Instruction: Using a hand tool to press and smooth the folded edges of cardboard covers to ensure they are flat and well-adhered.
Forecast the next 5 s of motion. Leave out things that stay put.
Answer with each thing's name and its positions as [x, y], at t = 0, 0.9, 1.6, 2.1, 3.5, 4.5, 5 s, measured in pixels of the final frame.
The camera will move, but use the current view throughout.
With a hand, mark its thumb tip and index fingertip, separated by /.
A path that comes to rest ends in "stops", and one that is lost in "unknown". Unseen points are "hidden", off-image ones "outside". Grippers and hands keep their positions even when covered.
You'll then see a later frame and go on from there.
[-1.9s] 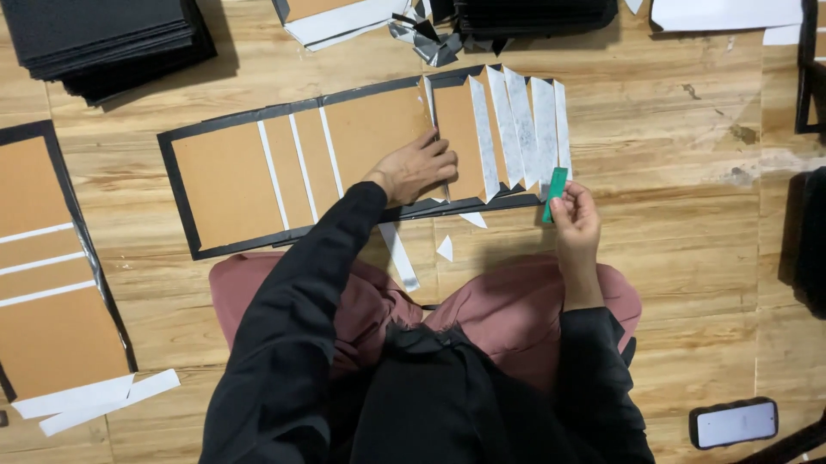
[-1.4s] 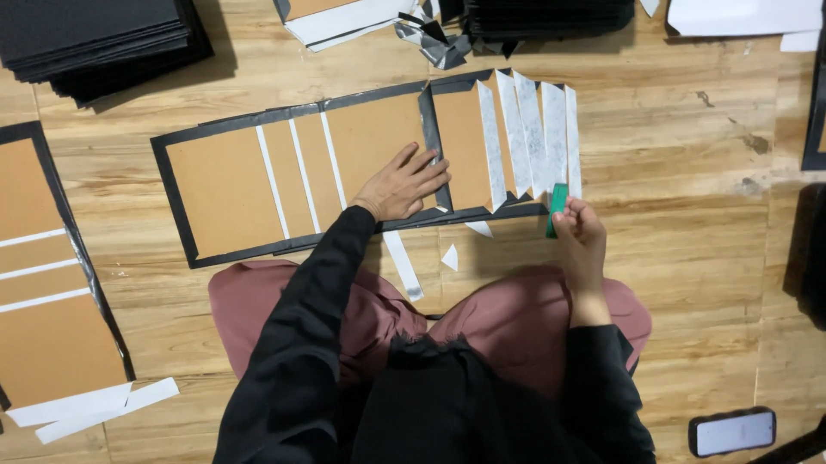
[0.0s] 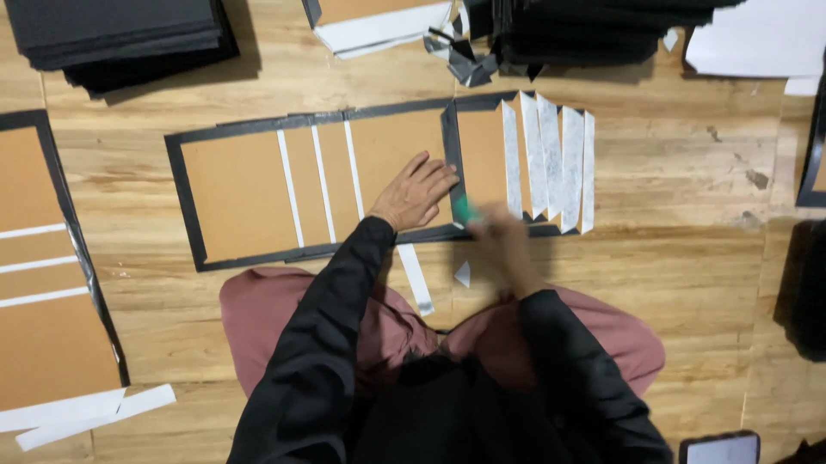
green hand tool: [465, 210] [454, 203] [460, 217] [523, 208] [526, 212] [528, 208] [525, 202]
black-edged cardboard cover: [316, 180] [316, 180] [316, 180] [324, 194] [238, 198] stops
left hand: [437, 200]/[457, 177] [419, 171]/[430, 127] [419, 166]/[442, 132] [461, 235]/[476, 199] [498, 217]/[504, 176] [496, 204]/[518, 190] [504, 205]/[519, 186]
right hand: [469, 218]/[481, 212] [456, 210]/[467, 198] [460, 226]/[467, 214] [515, 214]/[529, 206] [526, 212]/[532, 208] [532, 208]/[529, 204] [509, 208]/[513, 200]

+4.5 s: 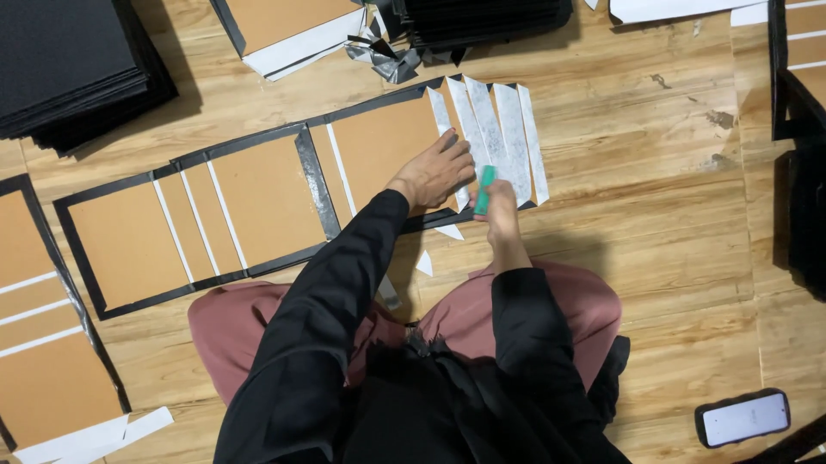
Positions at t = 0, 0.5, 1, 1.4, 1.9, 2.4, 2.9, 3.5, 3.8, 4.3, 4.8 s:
green hand tool: [484, 189] [473, 183] [476, 179] [476, 178] [467, 180] [461, 182] [458, 190] [460, 179] [452, 142] [432, 105] [451, 170]
left hand: [447, 190]/[463, 172] [445, 188]/[455, 167] [442, 218]/[438, 207] [441, 223]/[434, 210] [438, 208]/[436, 211] [438, 212]/[430, 162] [443, 209]/[453, 166] [444, 210]/[443, 178] [445, 206]/[435, 182] [444, 207]/[432, 184] [445, 206]/[439, 176]
right hand: [486, 188]/[486, 185] [458, 192]/[463, 184] [462, 186]/[466, 187] [465, 186]/[467, 186] [456, 188]/[460, 188] [450, 192]/[456, 191] [446, 199]/[449, 195] [456, 186]/[463, 172] [447, 149]/[457, 139] [430, 112]/[437, 101] [446, 177]/[455, 166]

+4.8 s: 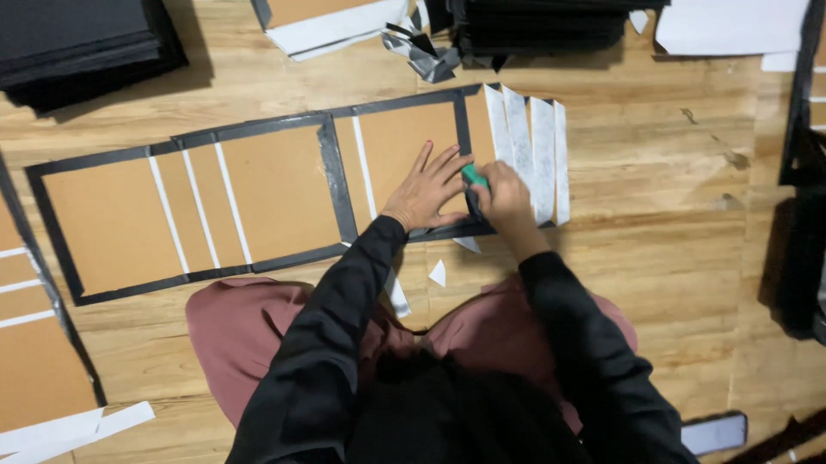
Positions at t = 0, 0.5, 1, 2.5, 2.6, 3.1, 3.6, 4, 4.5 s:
green hand tool: [475, 177] [475, 217] [470, 232] [469, 194] [469, 164] [465, 146] [484, 185] [418, 185] [398, 190]
black-edged cardboard cover: [398, 152] [398, 152] [398, 152] [398, 152] [398, 152] [398, 152] [398, 152] [379, 168] [171, 131]
left hand: [469, 216]/[466, 184] [469, 219]/[472, 182] [453, 240]/[465, 182] [428, 233]/[423, 168] [428, 232]/[422, 167] [425, 232]/[421, 166] [349, 219]/[307, 181] [302, 230]/[257, 210] [329, 245]/[286, 201]
right hand: [469, 183]/[478, 173] [471, 226]/[480, 212] [474, 241]/[478, 230] [467, 203]/[473, 192] [469, 176]/[476, 165] [468, 157]/[474, 147] [492, 182]/[491, 179] [402, 197]/[419, 186] [384, 203]/[394, 189]

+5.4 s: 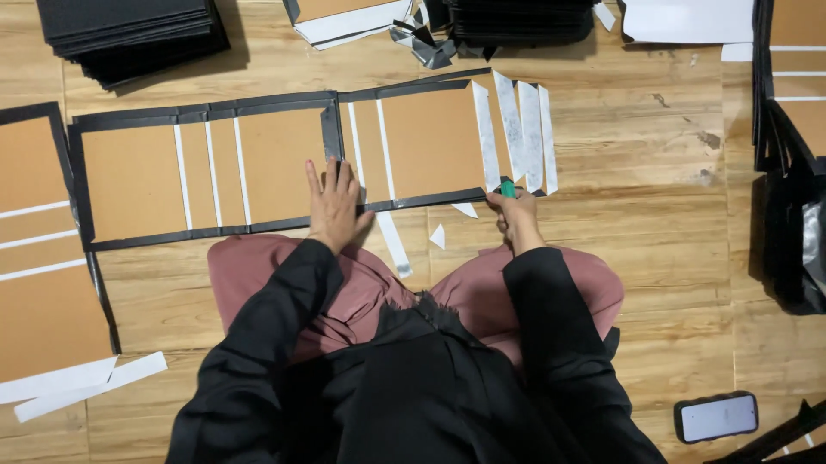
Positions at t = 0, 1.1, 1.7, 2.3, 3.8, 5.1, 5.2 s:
green hand tool: [507, 189] [508, 175] [454, 80] [470, 157] [464, 174] [398, 143] [446, 129]
black-edged cardboard cover: [210, 174] [210, 174] [210, 174] [210, 174] [210, 174] [260, 158] [307, 147]
black-edged cardboard cover: [210, 108] [210, 108] [210, 108] [210, 108] [210, 108] [245, 92] [294, 82]
black-edged cardboard cover: [419, 144] [387, 88] stops
left hand: [373, 210]/[355, 183] [450, 177]/[474, 144] [450, 172]/[462, 149] [452, 169]/[451, 156] [446, 177]/[449, 149] [236, 203]/[193, 184] [262, 196]/[232, 176]
right hand: [489, 196]/[501, 196] [516, 165]/[504, 164] [455, 90]/[458, 75] [470, 162]/[474, 153] [467, 181]/[470, 172] [368, 160]/[393, 143] [419, 148]/[445, 127]

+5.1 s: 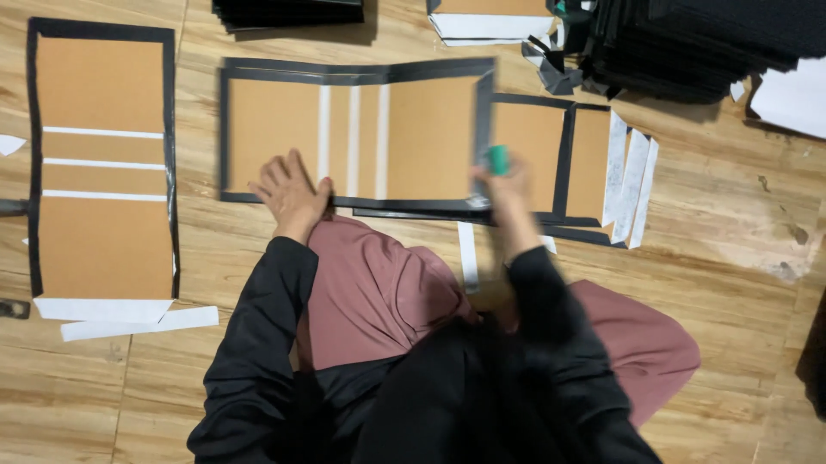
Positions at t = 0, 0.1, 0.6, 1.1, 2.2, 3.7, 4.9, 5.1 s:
green hand tool: [498, 160] [550, 159] [547, 176] [503, 193] [612, 216] [522, 118] [520, 135] [520, 141]
black-edged cardboard cover: [355, 139] [407, 141] [422, 158] [312, 145] stops
black-edged cardboard cover: [355, 68] [408, 71] [432, 93] hidden hidden hidden hidden hidden
black-edged cardboard cover: [591, 164] [591, 164] [591, 164] [490, 137] [513, 151] [529, 120] stops
left hand: [324, 181]/[287, 151] [354, 181]/[328, 153] [378, 189]/[351, 163] [492, 178]/[518, 133] [492, 211]/[531, 211] [499, 206]/[501, 198] [495, 146]/[515, 102] [496, 148]/[513, 105]
right hand: [464, 170]/[491, 158] [519, 171]/[547, 156] [531, 191]/[548, 177] [489, 197]/[493, 184] [599, 214]/[601, 212] [520, 132]/[528, 114] [496, 134]/[518, 138] [504, 140]/[514, 131]

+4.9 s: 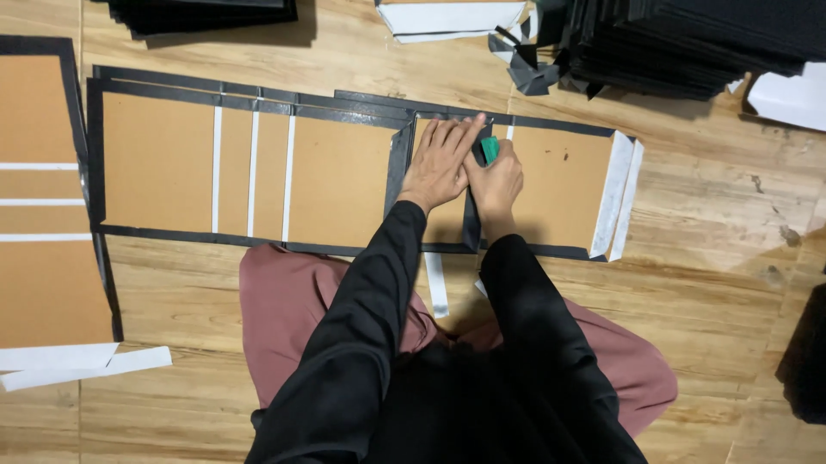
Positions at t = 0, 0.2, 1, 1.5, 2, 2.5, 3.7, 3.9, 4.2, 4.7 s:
green hand tool: [489, 150] [490, 156] [477, 207] [502, 186] [480, 181] [498, 180] [490, 226] [485, 233] [445, 234] [546, 225]
black-edged cardboard cover: [443, 213] [443, 213] [443, 213] [443, 213] [443, 213] [443, 213] [437, 263] [431, 285] [407, 296] hidden
left hand: [461, 165]/[481, 118] [463, 167]/[479, 120] [465, 167]/[490, 126] [467, 164]/[482, 139] [463, 164]/[481, 132] [457, 152]/[484, 123] [416, 267]/[405, 216] [400, 257]/[368, 208] [387, 245]/[353, 202] [406, 255]/[386, 208]
right hand: [462, 150]/[488, 152] [472, 157]/[484, 145] [474, 215]/[480, 200] [489, 194]/[504, 192] [478, 194]/[484, 180] [488, 198]/[501, 188] [469, 225]/[495, 225] [467, 237]/[491, 231] [424, 241]/[445, 233] [528, 230]/[542, 220]

